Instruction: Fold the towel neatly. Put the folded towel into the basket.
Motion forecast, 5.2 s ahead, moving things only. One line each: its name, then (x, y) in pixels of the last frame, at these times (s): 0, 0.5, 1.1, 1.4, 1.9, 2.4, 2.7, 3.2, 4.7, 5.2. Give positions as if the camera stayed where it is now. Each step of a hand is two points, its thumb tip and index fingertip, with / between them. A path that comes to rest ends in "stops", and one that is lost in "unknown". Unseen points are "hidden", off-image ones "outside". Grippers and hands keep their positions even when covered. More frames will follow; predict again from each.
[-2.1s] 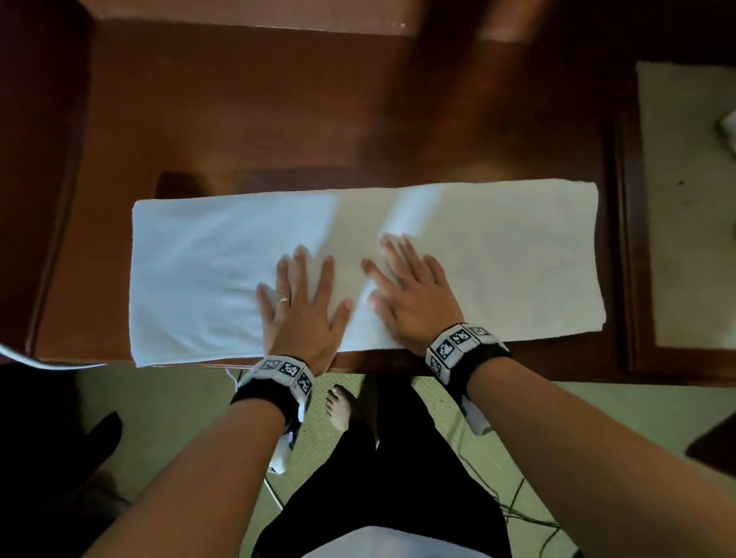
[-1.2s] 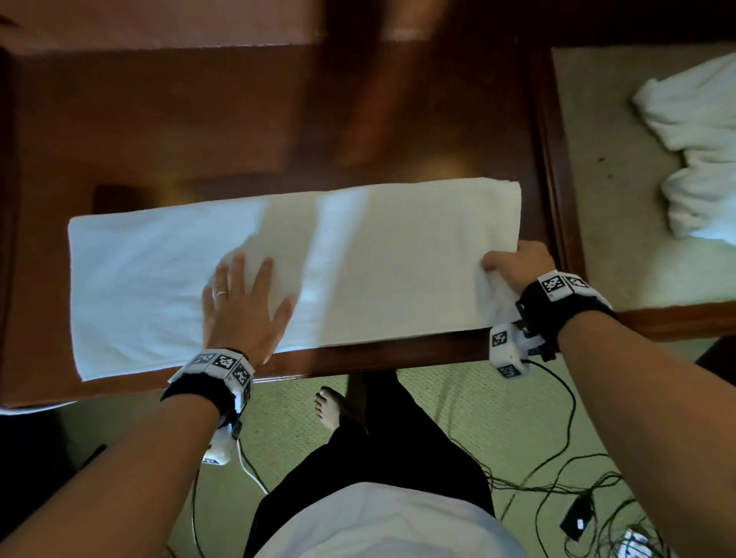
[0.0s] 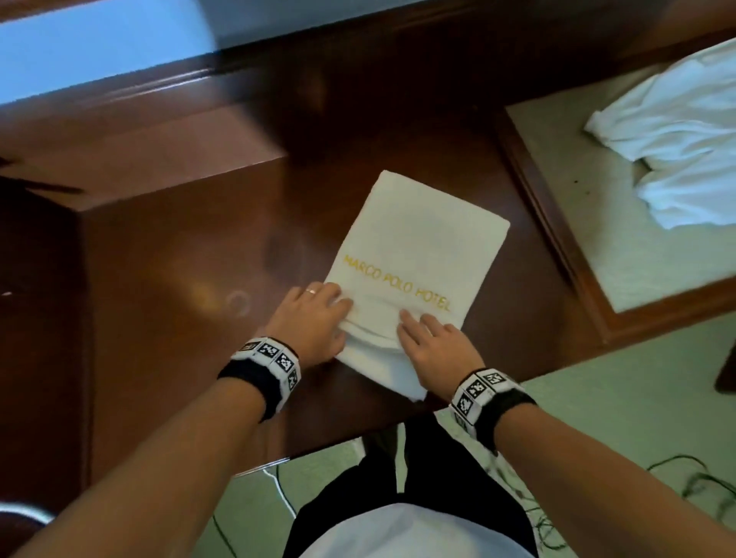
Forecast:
white hotel towel with gold lettering: (412, 265) (433, 260) (430, 269) (440, 271) (441, 274) (441, 274) (440, 275) (443, 294) outside outside
left hand: (335, 344)/(335, 317) (360, 325)/(363, 316) (356, 345)/(368, 334) (368, 359)/(382, 341) (405, 315)/(408, 276) (432, 255)/(421, 216) (396, 271)/(364, 268) (421, 320)/(404, 311) unknown
right hand: (432, 367)/(413, 335) (484, 354)/(486, 340) (493, 370)/(486, 356) (495, 382)/(495, 371) (460, 320)/(474, 286) (461, 253)/(466, 224) (491, 289)/(515, 274) (481, 320)/(499, 321) outside unknown

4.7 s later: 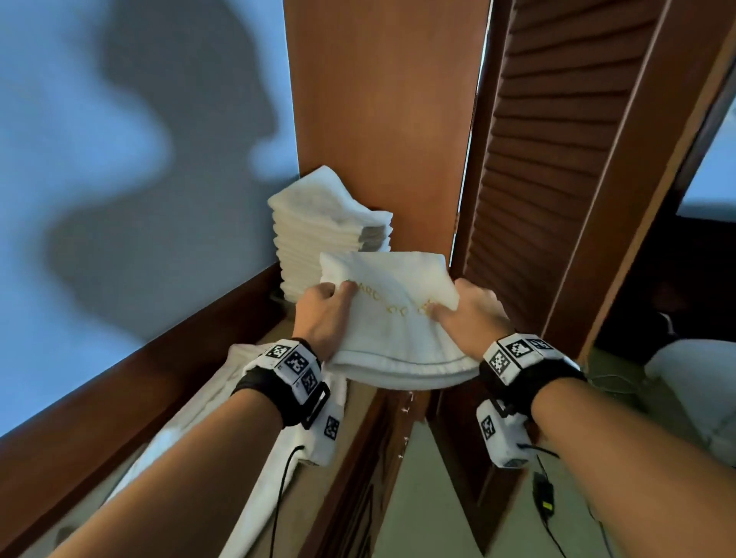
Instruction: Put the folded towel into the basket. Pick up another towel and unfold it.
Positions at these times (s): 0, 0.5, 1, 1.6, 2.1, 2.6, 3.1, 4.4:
white hotel towel with gold lettering: (391, 311) (381, 205) (341, 163) (341, 199) (333, 191) (323, 190) stops
white hotel towel with gold lettering: (224, 426) (224, 426) (224, 426) (224, 426) (224, 426) (224, 426) (224, 426) (219, 452)
left hand: (355, 278)/(345, 310) (361, 195)/(358, 213) (350, 171)/(341, 173) (334, 202)/(315, 212) (324, 198)/(307, 192) (320, 207)/(306, 200) (310, 209)/(296, 219) (277, 408)/(269, 414)
right hand: (428, 304)/(449, 303) (405, 197)/(420, 196) (362, 159)/(371, 158) (379, 206)/(381, 205) (341, 203)/(335, 200) (340, 206)/(335, 206) (354, 206)/(362, 208) (314, 385)/(321, 381)

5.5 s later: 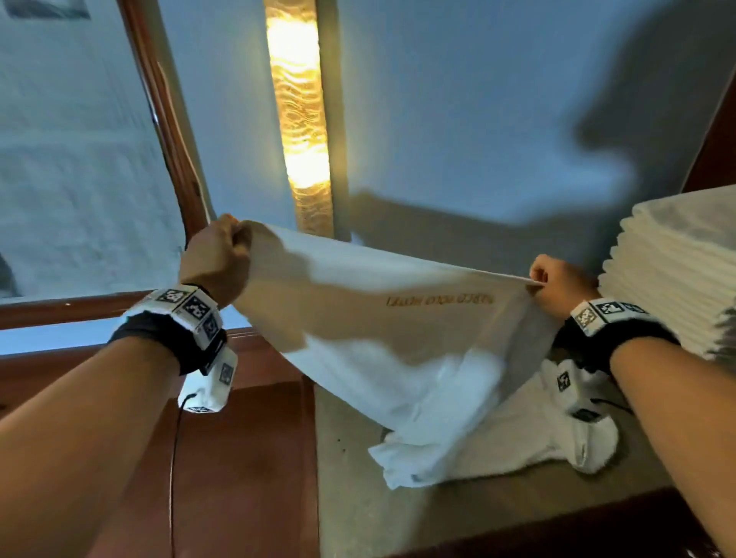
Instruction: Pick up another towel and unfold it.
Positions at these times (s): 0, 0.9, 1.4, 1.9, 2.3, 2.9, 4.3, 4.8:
white hotel towel with gold lettering: (420, 357) (313, 433) (312, 461) (314, 449) (312, 415) (363, 378) (289, 436) (274, 508)
left hand: (244, 229)/(241, 241) (208, 329)/(226, 342) (307, 364)/(296, 357) (295, 309)/(302, 316) (260, 247)/(270, 266) (335, 243)/(345, 269) (254, 262)/(262, 308) (265, 318)/(298, 373)
right hand: (536, 291)/(542, 288) (364, 326)/(374, 327) (307, 318)/(287, 322) (332, 306)/(334, 315) (324, 297)/(342, 315) (352, 241)/(356, 253) (382, 368)/(384, 389) (331, 339)/(334, 348)

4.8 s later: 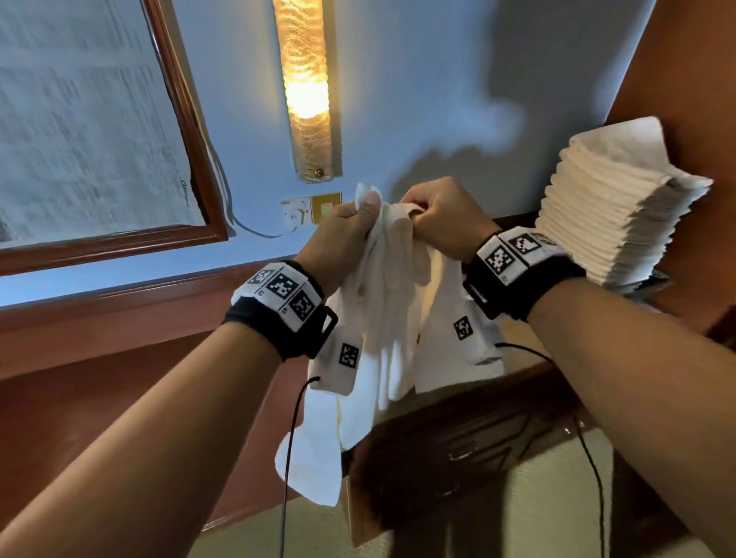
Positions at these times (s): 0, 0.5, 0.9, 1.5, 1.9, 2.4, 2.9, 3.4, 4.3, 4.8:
white hotel towel with gold lettering: (379, 328) (391, 339) (397, 325) (376, 316) (271, 408) outside outside outside (166, 498) (193, 417)
left hand: (381, 188)/(387, 237) (367, 175)/(371, 219) (393, 194)/(378, 244) (331, 108)/(331, 164) (95, 137)/(93, 174) outside unknown
right hand: (402, 216)/(402, 225) (442, 321)/(451, 335) (412, 220)/(414, 234) (454, 303)/(459, 317) (428, 329)/(427, 340) (33, 176)/outside unknown

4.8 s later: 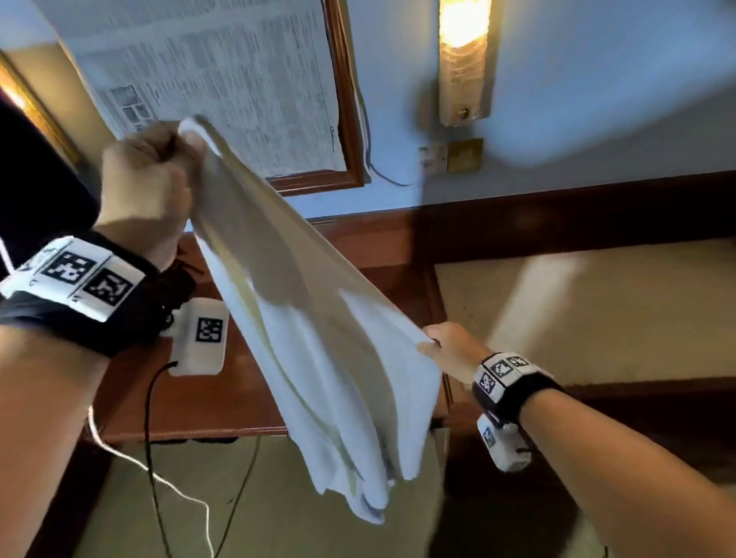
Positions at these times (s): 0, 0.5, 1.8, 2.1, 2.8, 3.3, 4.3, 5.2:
white hotel towel with gold lettering: (328, 334) (329, 337) (248, 398) (216, 414) (375, 318) (403, 405) (281, 387) (245, 518)
left hand: (207, 128)/(228, 145) (200, 158)/(204, 179) (173, 219)/(173, 235) (256, 245)/(263, 264) (329, 285)/(328, 304) (386, 254)/(398, 258) (111, 356)/(128, 374) (94, 429)/(103, 434)
right hand: (420, 347)/(427, 355) (482, 350)/(474, 343) (419, 437)/(416, 421) (263, 263)/(281, 269) (346, 30)/(350, 31) (400, 297)/(421, 303) (351, 247)/(355, 236) (454, 430)/(456, 436)

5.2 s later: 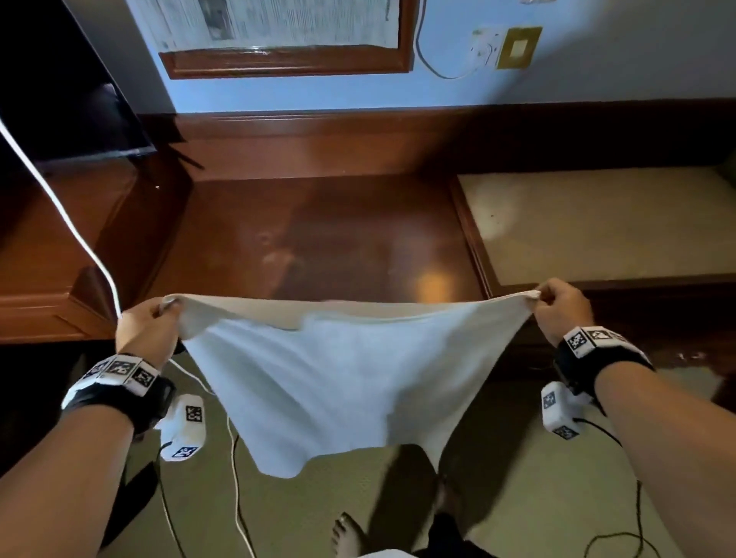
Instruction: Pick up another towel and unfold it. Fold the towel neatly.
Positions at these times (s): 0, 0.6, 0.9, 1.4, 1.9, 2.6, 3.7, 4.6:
white hotel towel with gold lettering: (351, 374) (340, 333) (327, 290) (338, 213) (345, 251) (340, 234) (338, 232) (333, 233)
left hand: (175, 301)/(181, 308) (104, 288)/(132, 283) (107, 243)/(117, 230) (174, 149)/(178, 147) (303, 256)/(285, 239) (303, 250)/(290, 238) (307, 268)/(295, 254) (298, 321)/(284, 282)
right hand: (533, 299)/(535, 304) (554, 274)/(549, 262) (529, 210)/(537, 201) (473, 131)/(472, 125) (408, 243)/(418, 232) (404, 251)/(412, 239) (395, 258)/(404, 242) (400, 319)/(407, 280)

